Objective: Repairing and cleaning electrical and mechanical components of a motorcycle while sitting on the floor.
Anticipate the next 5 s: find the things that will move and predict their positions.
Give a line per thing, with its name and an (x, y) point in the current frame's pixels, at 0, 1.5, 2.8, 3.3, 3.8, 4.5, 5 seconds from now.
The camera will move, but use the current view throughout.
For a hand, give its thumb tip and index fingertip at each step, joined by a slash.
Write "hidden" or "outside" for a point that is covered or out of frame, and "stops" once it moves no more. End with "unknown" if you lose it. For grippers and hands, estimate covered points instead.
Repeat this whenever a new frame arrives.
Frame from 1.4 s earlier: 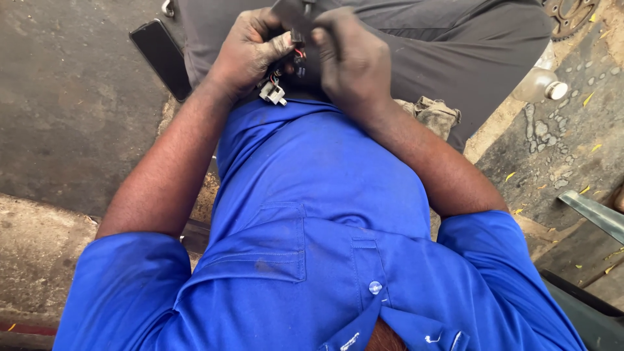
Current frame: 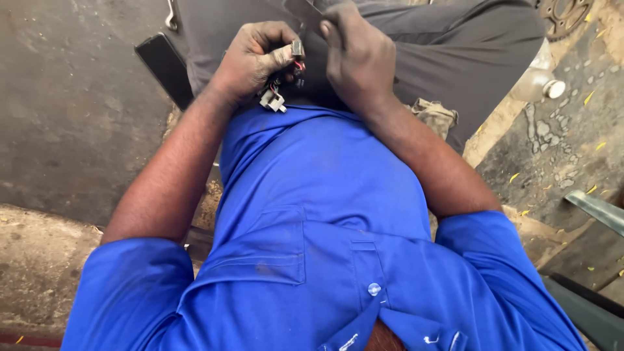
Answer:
flat metal file: (308, 16) (309, 15) (304, 23) (294, 24) (297, 27) (291, 44) (306, 18)
right hand: (321, 25)/(325, 23) (322, 25)/(327, 25) (322, 29)/(325, 26) (313, 34)/(313, 27) (320, 28)/(322, 22) (313, 42)/(315, 34) (318, 32)/(322, 25)

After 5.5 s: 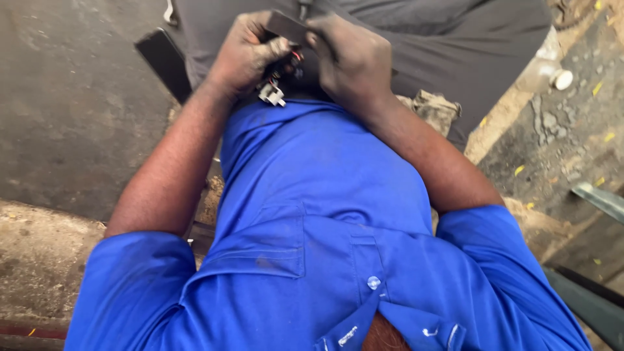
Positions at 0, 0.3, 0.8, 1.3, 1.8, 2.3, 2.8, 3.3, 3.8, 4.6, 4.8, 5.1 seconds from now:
motorcycle switch wiring harness with white connector: (285, 66) (285, 66) (282, 64) (258, 30) (259, 27) (282, 8) (280, 17) (280, 23) (279, 20) (278, 49) (279, 45) (286, 48)
flat metal file: (292, 28) (291, 29) (304, 11) (303, 49) (269, 21) (324, 4) (318, 22) (338, 5) (328, 13) (320, 27) (314, 32) (326, 19)
left hand: (291, 42)/(293, 42) (292, 40)/(293, 43) (292, 39)/(293, 44) outside/(254, 1) outside/(252, 2) (272, 22)/(267, 16) (289, 48)/(276, 18) (263, 63)/(268, 45) (252, 48)/(247, 26) (286, 62)/(280, 38) (289, 59)/(277, 36) (296, 59)/(283, 33)
right hand: (315, 29)/(317, 21) (317, 28)/(318, 20) (318, 18)/(322, 12) (298, 62)/(307, 22) (279, 40)/(277, 27) (300, 15)/(296, 13) (292, 42)/(298, 36) (311, 9)/outside (313, 32)/(307, 17) (299, 65)/(299, 42) (297, 69)/(300, 45) (309, 36)/(303, 28)

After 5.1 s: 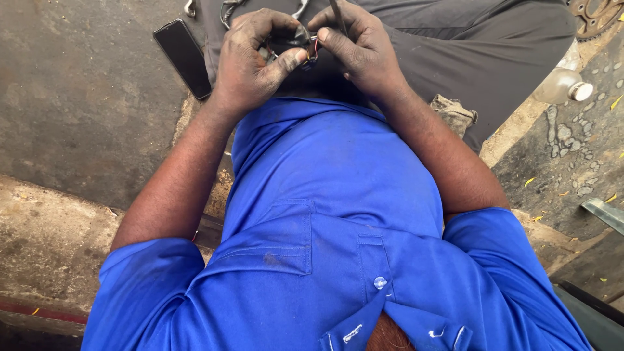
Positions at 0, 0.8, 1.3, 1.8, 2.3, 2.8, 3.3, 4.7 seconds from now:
motorcycle switch wiring harness with white connector: (296, 45) (302, 46) (306, 49) (309, 53) (313, 61) (306, 68) (305, 66) (312, 61)
flat metal file: (339, 18) (332, 33) (324, 43) (320, 40) (325, 32) (324, 45) (325, 38) (348, 33)
left hand: (307, 57)/(295, 30) (309, 57)/(301, 45) (311, 59)/(304, 44) (311, 51)/(303, 45) (307, 50)/(303, 48) (298, 53)/(299, 56) (293, 53)/(298, 54) (318, 75)/(311, 43)
right hand: (321, 34)/(315, 26) (315, 50)/(318, 34) (316, 51)/(319, 39) (321, 43)/(320, 41) (315, 42)/(318, 38) (307, 64)/(315, 45) (312, 57)/(320, 41) (323, 52)/(323, 37)

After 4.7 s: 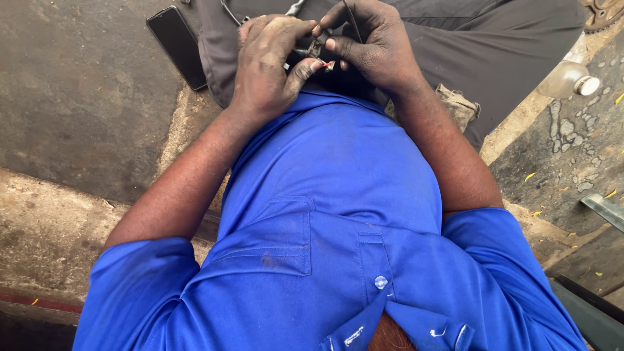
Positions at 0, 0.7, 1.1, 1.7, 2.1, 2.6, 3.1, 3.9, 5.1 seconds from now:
motorcycle switch wiring harness with white connector: (314, 51) (306, 19) (308, 22) stops
flat metal file: (352, 20) (361, 21) (336, 37) (326, 38) stops
left hand: (321, 66)/(313, 32) (328, 29)/(300, 18) (324, 30)/(304, 21) stops
right hand: (325, 41)/(326, 25) (364, 33)/(366, 8) (338, 49)/(334, 26) (334, 44)/(331, 35) (336, 42)/(330, 29) (335, 51)/(332, 39) (338, 45)/(333, 32) (340, 45)/(333, 32) (333, 47)/(331, 34)

